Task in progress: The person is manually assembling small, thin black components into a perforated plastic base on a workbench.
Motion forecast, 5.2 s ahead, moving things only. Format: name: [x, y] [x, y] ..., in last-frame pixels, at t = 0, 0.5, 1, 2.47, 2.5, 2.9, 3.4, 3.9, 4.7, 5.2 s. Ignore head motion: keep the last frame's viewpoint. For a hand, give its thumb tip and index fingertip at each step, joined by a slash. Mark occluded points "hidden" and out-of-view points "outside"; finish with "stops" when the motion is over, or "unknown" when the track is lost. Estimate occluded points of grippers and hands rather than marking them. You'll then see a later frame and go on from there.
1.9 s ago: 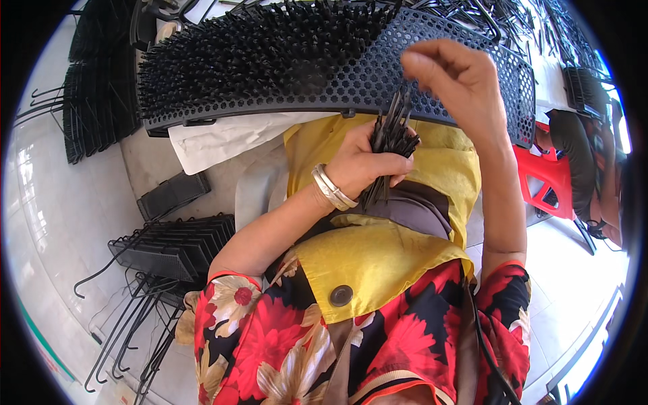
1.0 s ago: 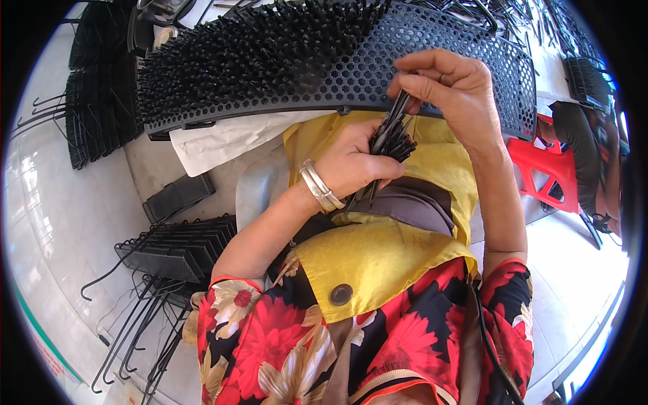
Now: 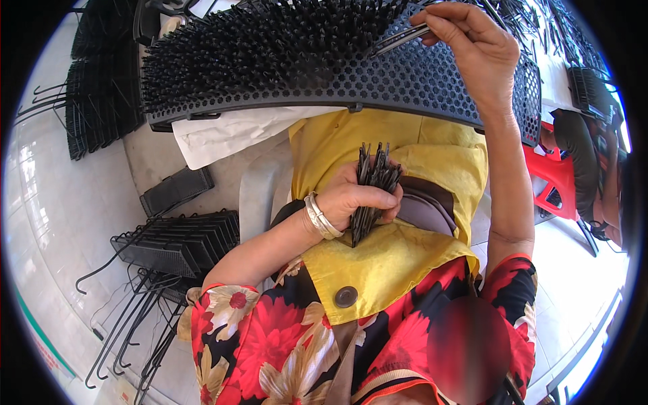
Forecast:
bundle of thin black sticks: [373, 188] [371, 198] [364, 192] [347, 173] [347, 173] [337, 163] [344, 170] [342, 165] [340, 163] [332, 159]
thin black stick: hidden hidden hidden [373, 170] [374, 170] [363, 156] [367, 183] [386, 48] hidden hidden
left hand: [392, 203]/[399, 175] [387, 217]/[390, 206] [385, 206]/[387, 194] [366, 176]/[365, 164] [366, 176]/[365, 164] [356, 163]/[354, 151] [366, 174]/[371, 157] [357, 160]/[363, 154] [356, 160]/[358, 150] [343, 144]/[350, 140]
right hand: [434, 17]/[431, 12] [396, 35]/[394, 26] [385, 51]/[378, 36] [377, 30]/[372, 17] [391, 25]/[387, 12] [398, 106]/[398, 92] [373, 165]/[374, 156] [415, 32]/[420, 20] [360, 83]/[365, 68] [392, 113]/[394, 106]

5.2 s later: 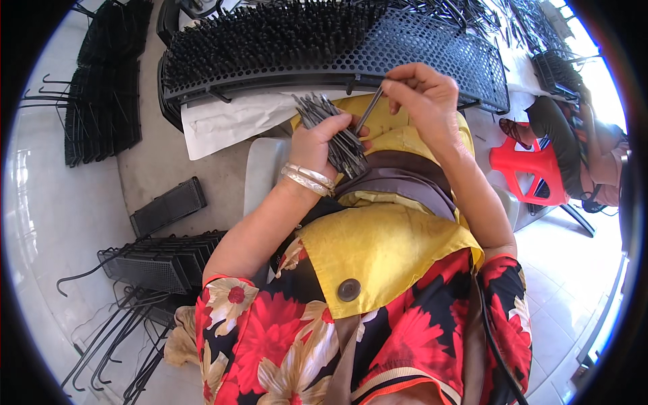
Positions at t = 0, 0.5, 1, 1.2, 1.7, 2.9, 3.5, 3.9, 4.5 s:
thin black stick: [370, 108] [366, 38] hidden hidden hidden hidden hidden hidden hidden
thin black stick: hidden hidden hidden hidden hidden [354, 115] [377, 43] hidden hidden
right hand: [385, 84]/[386, 80] [385, 22]/[388, 15] [366, 32]/[369, 28] [362, 39]/[365, 32] [358, 100]/[361, 99] [359, 50]/[350, 38] [391, 24]/[396, 20] [372, 18]/[376, 12] [361, 33]/[368, 34]

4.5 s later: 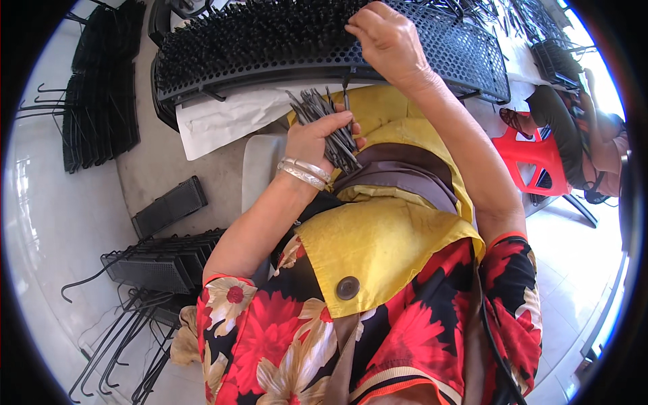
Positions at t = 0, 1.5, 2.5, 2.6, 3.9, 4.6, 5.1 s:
small bunch of black sticks: hidden hidden [368, 126] [370, 124] [377, 37] [360, 37] [358, 34]
left hand: [346, 115]/[343, 111] [347, 113]/[350, 108] [360, 127]/[360, 123] [359, 123]/[361, 121] [342, 114]/[345, 112] stops
right hand: [354, 24]/[361, 25] [341, 56]/[343, 42] [375, 102]/[370, 89] [379, 99]/[374, 86] [396, 25]/[398, 17] [373, 27]/[373, 14] [357, 17]/[352, 5]

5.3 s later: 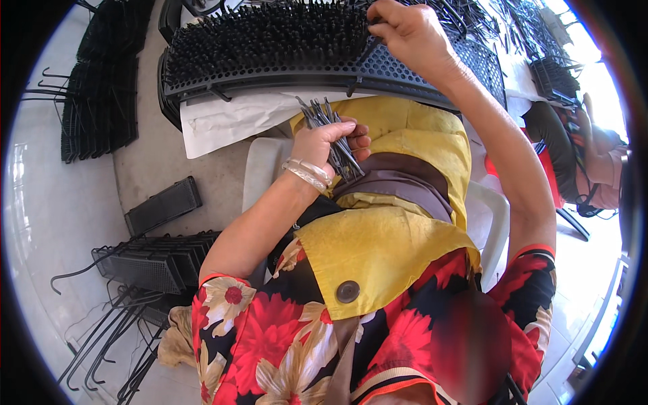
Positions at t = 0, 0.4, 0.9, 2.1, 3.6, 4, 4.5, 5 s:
bundle of thin black sticks: [333, 139] [334, 139] [334, 139] [347, 150] [341, 139] [332, 136] stops
thin black stick: hidden hidden hidden hidden hidden [382, 85] [367, 110] [372, 115]
left hand: [349, 123]/[351, 121] [350, 124]/[352, 122] [349, 126]/[351, 123] [361, 138]/[365, 136] [364, 131]/[368, 127] [346, 122]/[352, 122] [363, 122]/[362, 123] [344, 114]/[351, 121]
right hand: [380, 29]/[379, 23] [376, 28]/[373, 21] [373, 29]/[372, 24] [386, 37]/[386, 25] [359, 118]/[358, 117] [407, 63]/[405, 63] [371, 89]/[372, 86] [383, 90]/[385, 82]

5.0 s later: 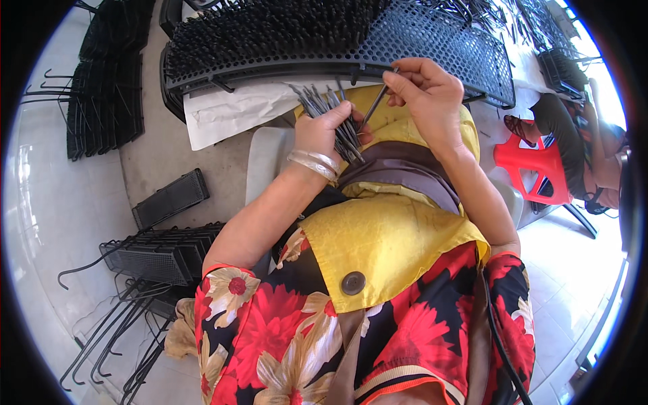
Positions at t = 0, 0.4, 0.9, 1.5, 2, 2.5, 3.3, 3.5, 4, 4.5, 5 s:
bundle of thin black sticks: [335, 124] [334, 121] [345, 126] [344, 128] [346, 128] [344, 126] [343, 126] [346, 129] [346, 130] [352, 135] [387, 97]
thin black stick: [376, 103] [389, 40] hidden hidden hidden hidden hidden hidden hidden hidden hidden
thin black stick: hidden hidden [354, 97] [387, 64] hidden hidden hidden hidden hidden hidden hidden
thin black stick: hidden hidden hidden hidden hidden hidden [357, 118] [362, 119] [362, 119] [369, 126] [442, 75]
left hand: [348, 103]/[355, 109] [342, 100]/[348, 107] [359, 110]/[363, 118] [361, 110]/[367, 113] [364, 115]/[368, 112] [367, 110]/[371, 116] [366, 114]/[369, 111] [370, 120]/[373, 119] [370, 121]/[375, 121] [375, 130]/[382, 129] [411, 90]/[417, 94]
right hand: [386, 77]/[388, 69] [412, 21]/[421, 14] [355, 36]/[356, 26] [396, 42]/[401, 35] [378, 30]/[377, 25] [368, 87]/[369, 76] [369, 36]/[366, 27] [375, 42]/[370, 37] [367, 44]/[366, 39] [381, 98]/[380, 91] [462, 60]/[462, 58]

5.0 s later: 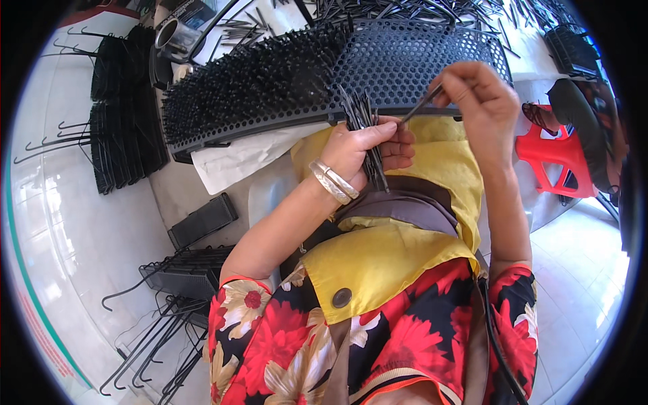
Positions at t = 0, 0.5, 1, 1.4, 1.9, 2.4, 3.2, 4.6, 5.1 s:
bundle of thin black sticks: [367, 137] [378, 140] [375, 136] [375, 134] [378, 130] [372, 131] [373, 131] [369, 138] [367, 135]
thin black stick: [420, 104] [379, 15] [360, 21] hidden hidden hidden hidden hidden hidden
thin black stick: hidden hidden hidden [393, 138] [400, 147] [368, 12] hidden hidden hidden
right hand: [442, 82]/[442, 79] outside [370, 7]/[371, 5] [375, 44]/[381, 31] [406, 106]/[404, 101] outside [383, 55]/[382, 38] [386, 87]/[388, 84] [398, 79]/[398, 81]

